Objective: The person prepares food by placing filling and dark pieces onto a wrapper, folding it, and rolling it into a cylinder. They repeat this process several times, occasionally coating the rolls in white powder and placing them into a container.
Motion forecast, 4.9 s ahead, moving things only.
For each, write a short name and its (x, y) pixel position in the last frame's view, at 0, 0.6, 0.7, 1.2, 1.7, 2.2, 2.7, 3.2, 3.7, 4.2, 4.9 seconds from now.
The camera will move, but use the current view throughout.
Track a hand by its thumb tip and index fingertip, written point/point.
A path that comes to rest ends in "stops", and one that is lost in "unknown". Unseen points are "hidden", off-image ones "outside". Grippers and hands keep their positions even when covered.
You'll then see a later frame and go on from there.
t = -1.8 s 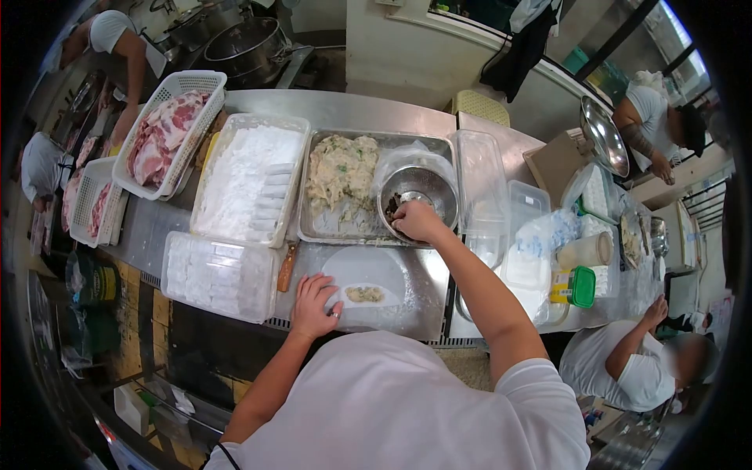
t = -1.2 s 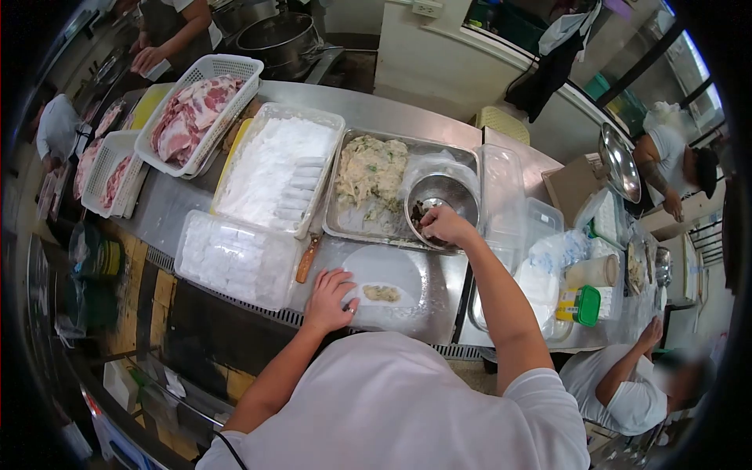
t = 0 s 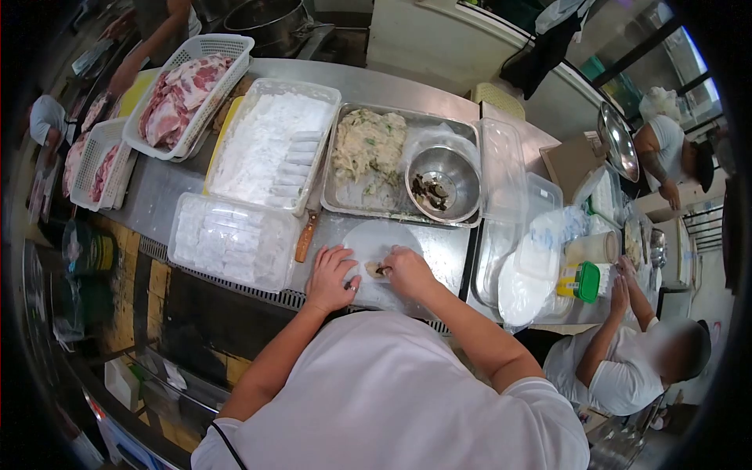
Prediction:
thin white round wrapper with filling: (376, 251) (376, 251) (376, 251) (376, 251) (376, 251) (383, 255) (383, 256) (387, 263) (387, 259) (384, 278) (383, 283)
left hand: (356, 280)/(355, 265) (356, 279)/(356, 264) (356, 278)/(356, 263) (356, 278)/(356, 264) (355, 277)/(353, 261) (349, 261)/(344, 255) (356, 275)/(342, 278) (372, 278)/(368, 272) (379, 292)/(384, 270) (370, 313)/(383, 281) (381, 289)/(380, 287)
right hand: (389, 272)/(385, 267) (433, 184)/(430, 174) (427, 186)/(424, 178) (456, 173)/(451, 165) (458, 197)/(453, 190) (412, 266)/(421, 260) (408, 282)/(414, 283) (401, 280)/(406, 279) (391, 284)/(391, 277) (398, 309)/(398, 280) (393, 298)/(393, 287)

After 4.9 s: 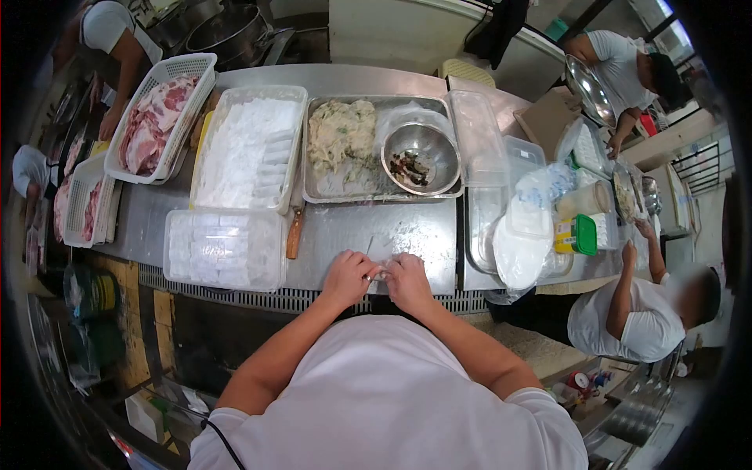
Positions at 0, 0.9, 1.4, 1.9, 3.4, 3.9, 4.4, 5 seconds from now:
thin white round wrapper with filling: (377, 267) (382, 258) (384, 259) (381, 258) (380, 245) (366, 236) (275, 109) (268, 116)
left hand: (376, 272)/(375, 270) (375, 269)/(383, 253) (374, 270)/(380, 254) (373, 271)/(379, 254) (373, 251)/(378, 237) (344, 254)/(334, 236) stops
right hand: (389, 280)/(388, 269) (388, 267)/(388, 256) (356, 218)/(364, 206) (327, 207)/(314, 196) (387, 253)/(386, 237) (373, 248)/(369, 224) (280, 113)/(277, 104) (276, 114)/(270, 108)

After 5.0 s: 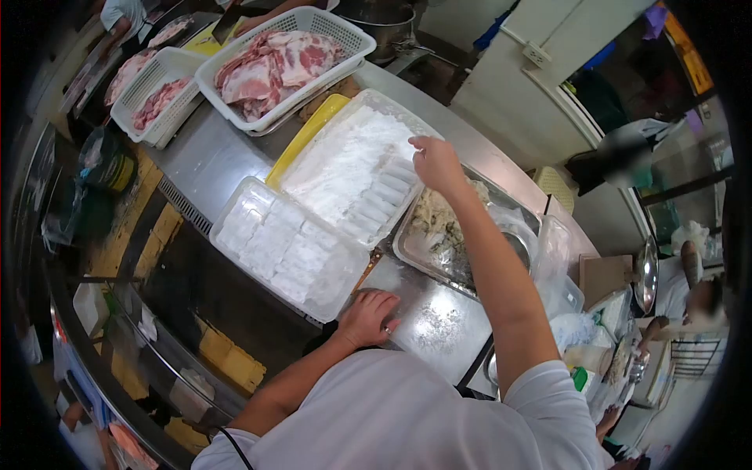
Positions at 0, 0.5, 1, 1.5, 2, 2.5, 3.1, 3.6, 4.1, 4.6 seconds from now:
left hand: (397, 321)/(396, 299) (393, 324)/(398, 304) (416, 358)/(429, 343) (442, 418)/(456, 404) (443, 447)/(459, 438) (447, 441)/(462, 429) (442, 392)/(457, 377) (442, 372)/(456, 354) (470, 382)/(482, 364) (471, 384)/(482, 366)
right hand: (416, 155)/(411, 144) (419, 348)/(420, 338) (430, 387)/(434, 373) (442, 429)/(448, 417) (442, 456)/(448, 446) (444, 448)/(450, 438) (441, 409)/(445, 397) (448, 394)/(452, 382) (502, 392)/(505, 385) (519, 388)/(520, 385)

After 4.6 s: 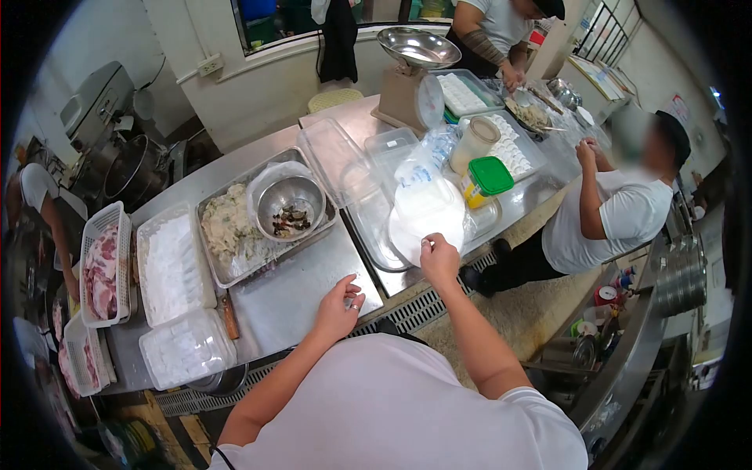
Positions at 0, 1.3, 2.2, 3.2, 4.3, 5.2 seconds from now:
thin white round wrapper: (423, 227) (351, 282) (289, 290) (280, 291) stops
left hand: (362, 297)/(354, 277) (322, 306)/(331, 292) (279, 316)/(274, 316) stops
right hand: (423, 247)/(425, 243) (346, 316)/(339, 311) (317, 302)/(321, 293) (236, 252)/(234, 246) (239, 262)/(241, 260) (259, 247)/(260, 244)

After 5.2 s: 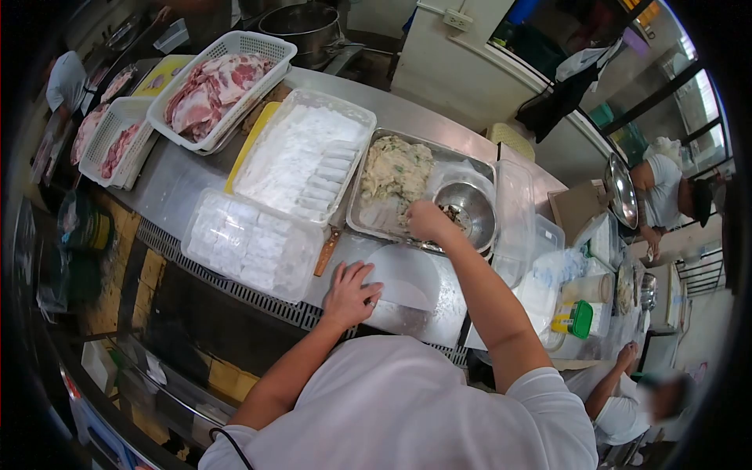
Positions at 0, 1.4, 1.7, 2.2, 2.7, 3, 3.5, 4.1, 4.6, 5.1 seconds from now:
portion of pale filling: (408, 216) (390, 294) stops
right hand: (411, 222)/(409, 218) (398, 302)/(399, 298) (404, 303)/(405, 300) (413, 302)/(411, 296) (422, 300)/(422, 290) (429, 271)/(427, 264) (393, 217)/(391, 215) (399, 237)/(391, 236) (409, 294)/(405, 292) (407, 302)/(407, 300)

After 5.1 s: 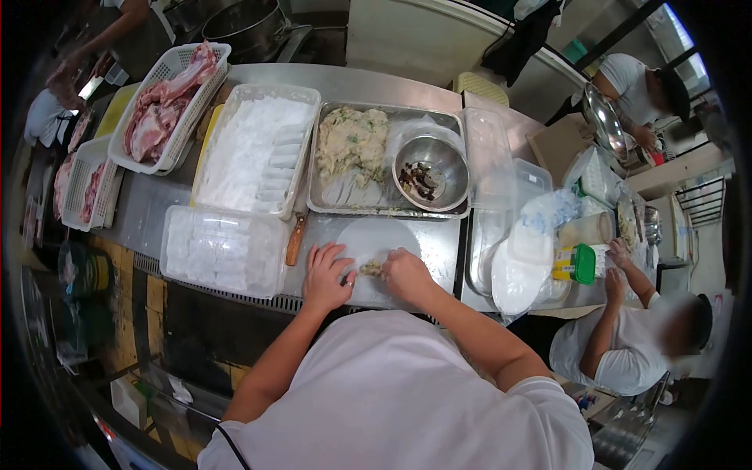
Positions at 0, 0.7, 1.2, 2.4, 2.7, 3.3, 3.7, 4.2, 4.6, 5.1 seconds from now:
thin white round wrapper: (376, 248) (376, 248) (376, 248) (379, 260) (375, 260) (391, 266) (388, 259) (379, 277) (380, 300) (380, 289)
portion of pale filling: (371, 269) (378, 269) (378, 269) (376, 273) (375, 279) (390, 286) hidden hidden hidden hidden
dark food slice: hidden hidden (405, 216) (382, 267) (378, 271) (387, 276) hidden hidden hidden hidden
left hand: (351, 274)/(351, 262) (351, 275)/(350, 262) (351, 274)/(349, 262) (348, 254)/(340, 253) (347, 269)/(336, 267) (375, 284)/(375, 278) (375, 294)/(378, 269) (365, 314)/(376, 280) (367, 307)/(376, 293) (374, 282)/(375, 280)
right hand: (387, 275)/(387, 272) (430, 182)/(430, 180) (409, 226)/(403, 214) (407, 263)/(415, 262) (396, 279)/(400, 282) (392, 286)/(396, 282) (385, 285)/(382, 279) (392, 301)/(395, 278) (387, 309)/(385, 294) (385, 298)/(386, 286)

